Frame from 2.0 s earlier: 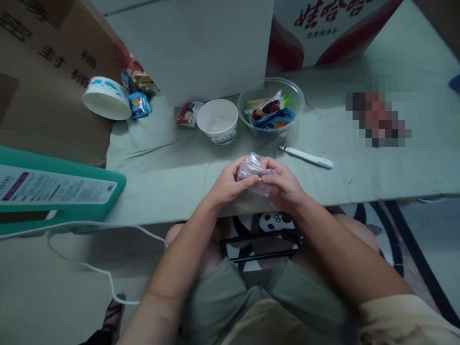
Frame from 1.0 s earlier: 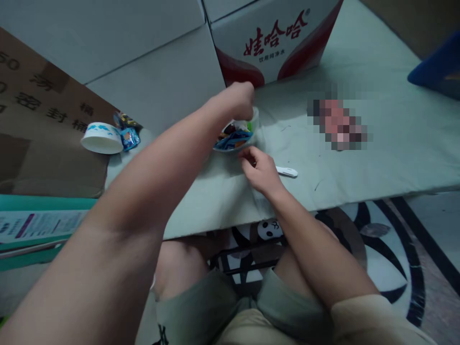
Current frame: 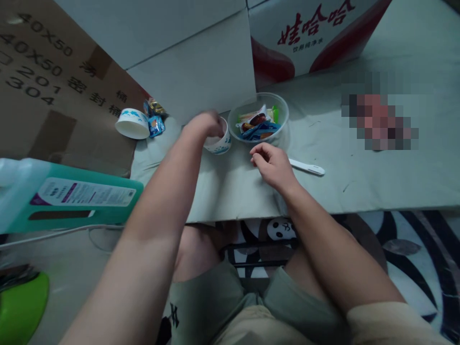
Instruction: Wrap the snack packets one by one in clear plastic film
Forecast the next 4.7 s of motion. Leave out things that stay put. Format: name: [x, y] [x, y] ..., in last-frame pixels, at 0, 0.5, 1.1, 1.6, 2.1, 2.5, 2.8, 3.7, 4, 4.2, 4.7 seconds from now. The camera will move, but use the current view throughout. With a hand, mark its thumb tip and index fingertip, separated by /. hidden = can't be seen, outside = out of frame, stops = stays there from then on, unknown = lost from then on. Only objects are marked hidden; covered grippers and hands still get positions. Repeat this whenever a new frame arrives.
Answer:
red and white snack packet: [190, 130] [190, 130] [190, 130] [188, 136] [208, 154] [232, 178] [240, 167] stops
clear plastic film: [191, 131] [191, 131] [191, 131] [188, 137] [206, 158] [230, 183] [238, 171] stops
white utility knife: [304, 167] [304, 167] [304, 167] [304, 167] [304, 167] [304, 167] [304, 167] [250, 169] [255, 173] [278, 170] [284, 164]
left hand: [223, 130]/[219, 125] [247, 156]/[234, 164] [187, 162]/[182, 173] [172, 166]/[163, 182] [134, 171]/[140, 190] [190, 162]/[195, 172] [234, 175]/[233, 160] [236, 175]/[235, 157] [236, 176]/[234, 159] [233, 174]/[230, 158] [230, 168]/[231, 167]
right hand: [255, 156]/[250, 157] [245, 154]/[254, 166] [194, 165]/[200, 168] [189, 148]/[189, 140] [186, 187]/[183, 182] [224, 181]/[226, 174] [243, 171]/[249, 156] [249, 169]/[245, 170] [257, 175]/[255, 175] [281, 172]/[280, 172] [278, 165]/[275, 157]

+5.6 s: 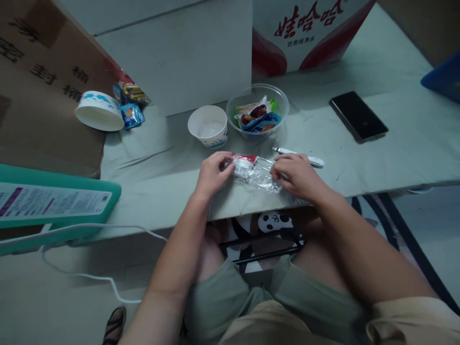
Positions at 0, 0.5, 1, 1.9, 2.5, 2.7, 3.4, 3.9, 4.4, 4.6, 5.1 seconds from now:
red and white snack packet: [244, 167] [237, 170] [241, 170] [235, 174] [250, 182] [264, 175] [263, 85] [257, 92] stops
clear plastic film: [257, 172] [246, 172] [251, 166] [235, 181] [234, 181] [237, 182] [239, 176] [242, 185] [247, 194] [253, 190] [243, 177]
left hand: [235, 164]/[236, 163] [200, 168]/[198, 159] [230, 177]/[228, 177] [222, 168]/[220, 173] [218, 163]/[217, 167] [213, 164]/[215, 170] [212, 162]/[216, 169] [221, 168]/[223, 175] [217, 182]/[221, 172] [217, 170]/[210, 168] [212, 166]/[210, 163]
right hand: [281, 178]/[276, 181] [295, 169]/[285, 173] [269, 171]/[262, 163] [249, 188]/[237, 184] [258, 181]/[250, 173] [265, 177]/[263, 167] [266, 98]/[261, 64] [267, 150]/[269, 128] [274, 152]/[276, 153] [287, 144]/[291, 135] [268, 154]/[275, 156]

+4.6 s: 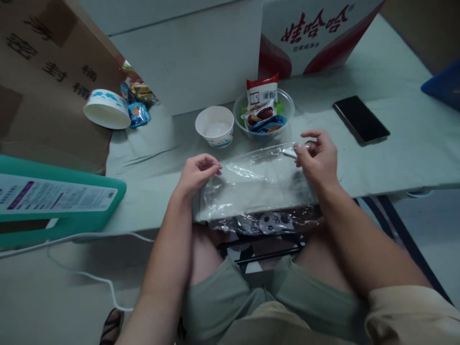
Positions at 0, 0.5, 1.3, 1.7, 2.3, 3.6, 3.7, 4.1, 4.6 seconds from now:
clear plastic film: [259, 189] [248, 176] [253, 177] [248, 181] [237, 188] [242, 161] [242, 166] [244, 186] [240, 173]
left hand: [223, 168]/[217, 166] [218, 164]/[215, 162] [200, 163]/[194, 163] [206, 156]/[205, 167] [205, 175]/[208, 151] [229, 162]/[229, 156] [227, 165]/[228, 158] [226, 162]/[230, 171] [227, 165]/[218, 140]
right hand: [292, 144]/[296, 136] [274, 153]/[280, 156] [291, 155]/[293, 156] [288, 147]/[287, 162] [277, 168]/[279, 148] [260, 162]/[257, 156] [262, 162]/[260, 161] [265, 159]/[264, 172] [252, 175]/[255, 169]

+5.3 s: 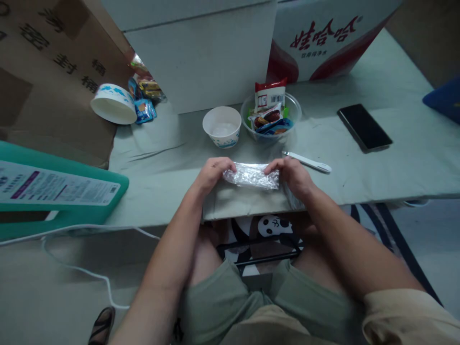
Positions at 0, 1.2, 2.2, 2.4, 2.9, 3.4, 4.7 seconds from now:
clear plastic film: [252, 175] [245, 160] [219, 130] stops
left hand: [234, 164]/[233, 173] [228, 152]/[226, 151] [184, 139]/[180, 142] [166, 140]/[166, 144] [150, 143]/[155, 146] [148, 148]/[151, 153] [168, 138]/[167, 143]
right hand: [272, 162]/[267, 173] [252, 163]/[257, 160] [169, 122]/[168, 119] [137, 117]/[133, 111] [147, 126]/[146, 109] [136, 101]/[136, 100] unknown

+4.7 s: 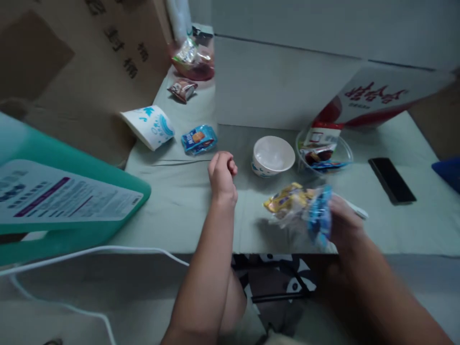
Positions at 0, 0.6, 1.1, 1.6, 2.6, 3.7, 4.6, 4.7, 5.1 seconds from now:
white utility knife: [354, 208] [354, 208] [354, 208] [354, 208] [340, 224] [329, 230] [353, 202] stops
blue snack packet: hidden [326, 194] [322, 194] [312, 198] [292, 219] [296, 241] [296, 228] [295, 227] [320, 219]
clear plastic film: hidden [327, 195] [327, 195] [317, 201] [298, 226] [302, 244] [298, 218] [297, 219] [320, 220]
left hand: [230, 154]/[228, 160] [307, 206]/[309, 199] [338, 207]/[318, 190] [323, 214]/[305, 182] [287, 227]/[297, 224] [288, 247]/[310, 229] [295, 196]/[290, 205] [287, 193]/[285, 198] [268, 195]/[268, 198]

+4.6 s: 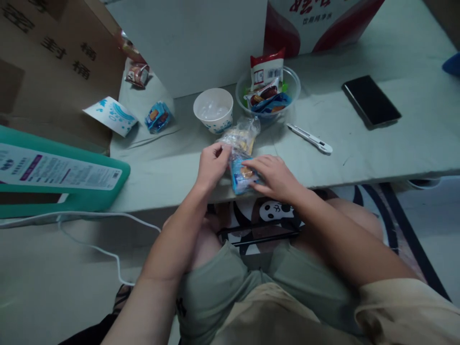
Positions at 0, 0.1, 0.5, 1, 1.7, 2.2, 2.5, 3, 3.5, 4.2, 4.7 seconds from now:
blue snack packet: [243, 175] [244, 175] [264, 163] [263, 165] [259, 163] [259, 167] [258, 168] [250, 169] [267, 163] [317, 40] [284, 71]
clear plastic film: [236, 165] [236, 166] [262, 163] [243, 167] [242, 162] [253, 190] [253, 188] [253, 190] [257, 186] [259, 180] [249, 178]
left hand: [231, 145]/[230, 155] [225, 145]/[224, 150] [202, 149]/[202, 152] [229, 153]/[229, 160] [214, 155]/[220, 166] [242, 182]/[234, 178] [240, 171]/[240, 172] [233, 152]/[230, 163] [229, 147]/[224, 158] [228, 151]/[219, 162] [226, 155]/[219, 161]
right hand: [252, 181]/[244, 169] [256, 179]/[247, 175] [303, 147]/[291, 146] [274, 174]/[262, 165] [271, 176]/[268, 174] [270, 190]/[263, 183] [275, 172]/[269, 157] [250, 182]/[249, 166] [269, 169]/[259, 158] [317, 51]/[320, 33] unknown

